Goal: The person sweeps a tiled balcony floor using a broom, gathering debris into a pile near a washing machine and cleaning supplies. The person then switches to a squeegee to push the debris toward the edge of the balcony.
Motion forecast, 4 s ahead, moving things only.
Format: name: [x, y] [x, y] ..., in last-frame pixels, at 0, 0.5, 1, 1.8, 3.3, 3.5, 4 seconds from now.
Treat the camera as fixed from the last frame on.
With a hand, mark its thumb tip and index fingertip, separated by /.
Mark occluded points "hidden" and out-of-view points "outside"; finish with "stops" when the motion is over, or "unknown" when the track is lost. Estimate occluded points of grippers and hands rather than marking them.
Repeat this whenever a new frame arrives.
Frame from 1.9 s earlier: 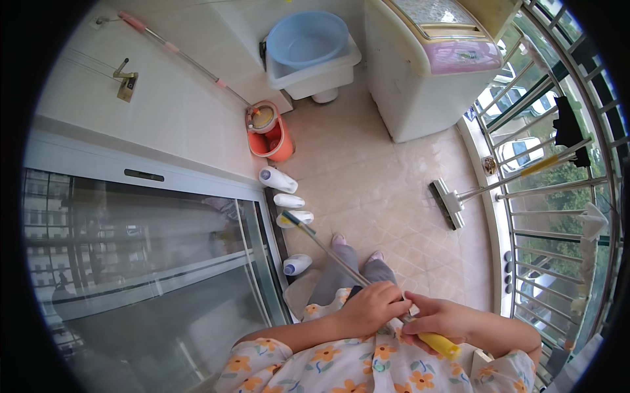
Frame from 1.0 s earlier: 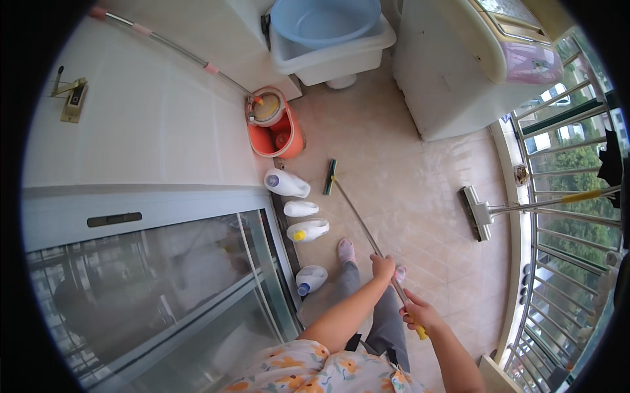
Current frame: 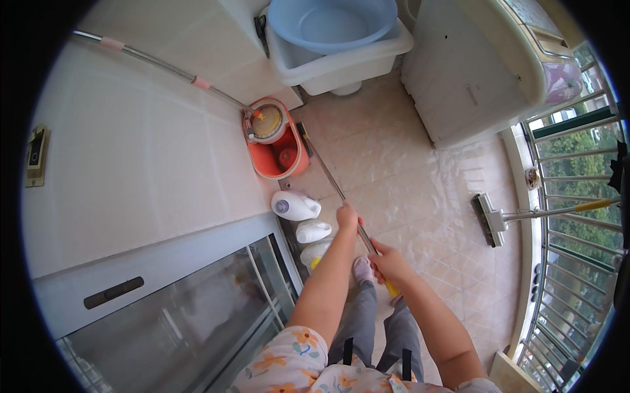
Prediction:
long-handled floor brush with yellow grip: [344, 199] [365, 201] [351, 162] [345, 156] [349, 194] [341, 185] [314, 147]
left hand: [345, 199]/[353, 208] [371, 206]/[370, 213] [375, 176]/[354, 170] [362, 313]/[359, 307] [371, 211]/[366, 216] [358, 200]/[357, 205] [320, 145]/[321, 155]
right hand: [370, 257]/[371, 239] [388, 269]/[392, 255] [373, 203]/[372, 193] [379, 191]/[378, 177] [368, 243]/[369, 233] [358, 231]/[359, 218] [317, 173]/[315, 172]

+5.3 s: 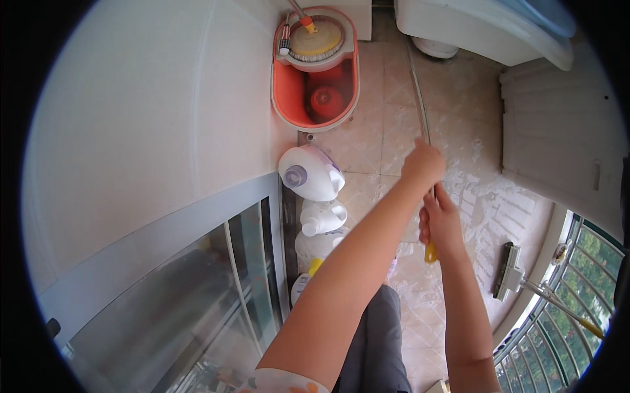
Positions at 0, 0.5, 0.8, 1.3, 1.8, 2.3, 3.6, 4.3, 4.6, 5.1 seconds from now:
long-handled floor brush with yellow grip: [426, 136] [444, 211] [447, 156] [450, 214] [458, 224] [512, 181] [537, 198] [521, 226] [513, 177] [507, 211]
left hand: [431, 152]/[420, 147] [456, 271]/[444, 276] [452, 167]/[442, 175] [454, 240]/[440, 245] [452, 243]/[430, 250] [496, 188]/[484, 178] [523, 207]/[512, 204] [512, 242]/[497, 221] [500, 188]/[489, 166] [503, 223]/[490, 217]
right hand: [428, 196]/[427, 181] [446, 327]/[454, 301] [453, 233]/[454, 207] [453, 308]/[457, 281] [458, 297]/[455, 280] [517, 239]/[511, 221] [527, 289]/[518, 288] [519, 292]/[512, 295] [516, 243]/[510, 248] [507, 296]/[501, 293]

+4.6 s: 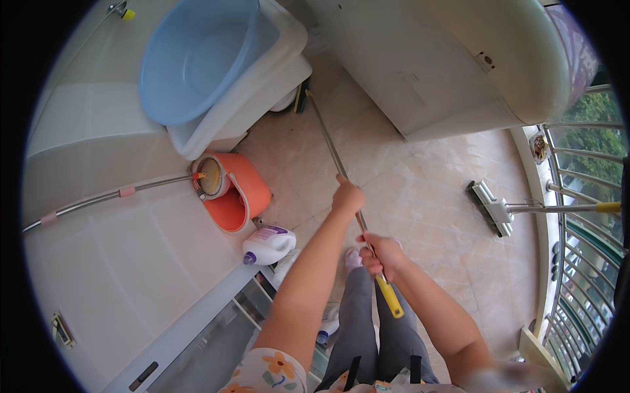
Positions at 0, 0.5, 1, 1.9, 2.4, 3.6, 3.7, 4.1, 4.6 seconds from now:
long-handled floor brush with yellow grip: [345, 179] [352, 210] [330, 189] [328, 199] [318, 206] [305, 222] [303, 214] [311, 194] [293, 182]
left hand: [354, 188]/[337, 179] [364, 217]/[358, 217] [334, 175]/[344, 187] [331, 191]/[338, 202] [319, 197]/[326, 207] [310, 222]/[314, 233] [305, 207]/[312, 218] [312, 188]/[321, 196] [285, 166]/[293, 170]
right hand: [365, 233]/[360, 241] [376, 280]/[382, 277] [352, 240]/[354, 239] [352, 247]/[352, 227] [335, 254]/[337, 235] [324, 280]/[327, 258] [322, 262]/[324, 241] [340, 241]/[340, 221] [309, 217]/[310, 197]

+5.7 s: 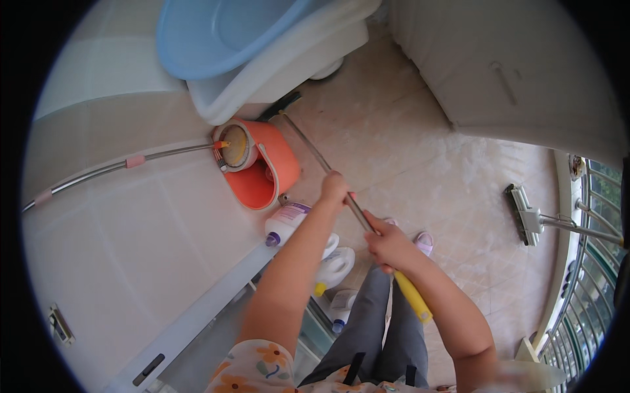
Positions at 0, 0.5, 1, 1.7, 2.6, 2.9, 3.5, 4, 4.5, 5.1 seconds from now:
long-handled floor brush with yellow grip: [339, 184] [345, 195] [345, 198] [331, 182] [396, 186] [408, 195] [400, 155] [382, 112] [406, 143] [446, 191]
left hand: [338, 175]/[344, 176] [344, 182]/[351, 189] [342, 189]/[348, 193] [327, 169]/[334, 176] [397, 172]/[397, 187] [405, 187]/[404, 199] [391, 153]/[391, 154] [369, 103]/[365, 96] [400, 133]/[391, 122] [452, 218]/[434, 189]
right hand: [370, 236]/[365, 213] [375, 251]/[373, 224] [378, 252]/[374, 227] [358, 227]/[357, 205] [408, 258]/[414, 234] [419, 270]/[428, 245] [424, 236]/[412, 215] [414, 166]/[405, 152] [432, 211]/[420, 196] [463, 304]/[459, 286]

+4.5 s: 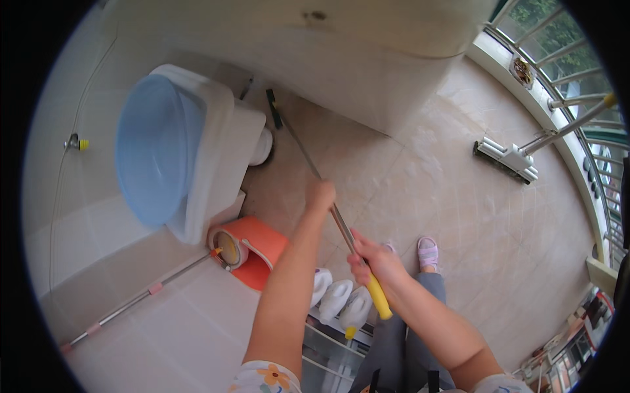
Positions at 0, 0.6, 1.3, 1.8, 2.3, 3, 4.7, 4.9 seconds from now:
long-handled floor brush with yellow grip: [325, 192] [379, 212] [387, 233] [392, 251] [390, 228] [378, 226] [320, 252] [312, 268]
left hand: [325, 182]/[317, 175] [405, 228]/[378, 212] [409, 239]/[390, 227] [408, 261]/[394, 247] [405, 231]/[391, 220] [389, 223]/[374, 213] [339, 252]/[328, 251] [329, 270]/[319, 268]
right hand: [357, 243]/[352, 232] [439, 306]/[433, 290] [414, 336]/[424, 310] [416, 343]/[422, 322] [425, 309]/[425, 291] [410, 301]/[409, 284] [371, 308]/[369, 294] [360, 320]/[355, 307]

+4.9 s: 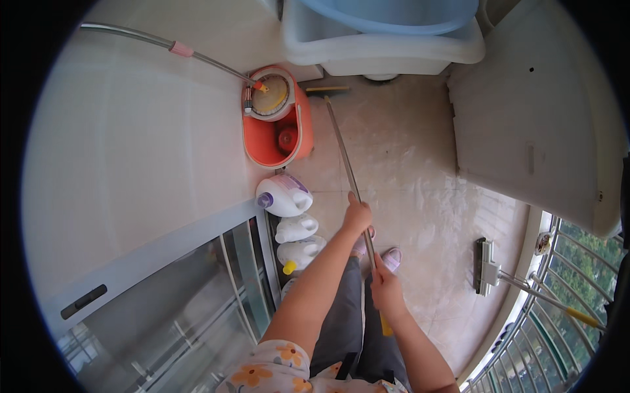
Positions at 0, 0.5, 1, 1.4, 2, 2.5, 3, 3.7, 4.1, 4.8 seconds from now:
long-handled floor brush with yellow grip: [356, 195] [368, 239] [358, 268] [377, 264] [362, 261] [362, 263] [353, 219] [354, 214] [412, 228] [409, 233]
left hand: [358, 209]/[344, 198] [380, 260]/[366, 250] [372, 282]/[361, 273] [378, 257]/[374, 251] [367, 259]/[363, 256] [371, 263]/[362, 259] [363, 213]/[355, 212] [360, 213]/[353, 214] [415, 233]/[404, 227] [406, 233]/[396, 228]
right hand: [373, 275]/[374, 259] [395, 328]/[397, 311] [393, 352]/[394, 335] [390, 334]/[394, 314] [381, 337]/[384, 313] [389, 342]/[391, 317] [383, 296]/[384, 269] [374, 294]/[374, 268] [419, 313]/[426, 291] [412, 311]/[418, 291]

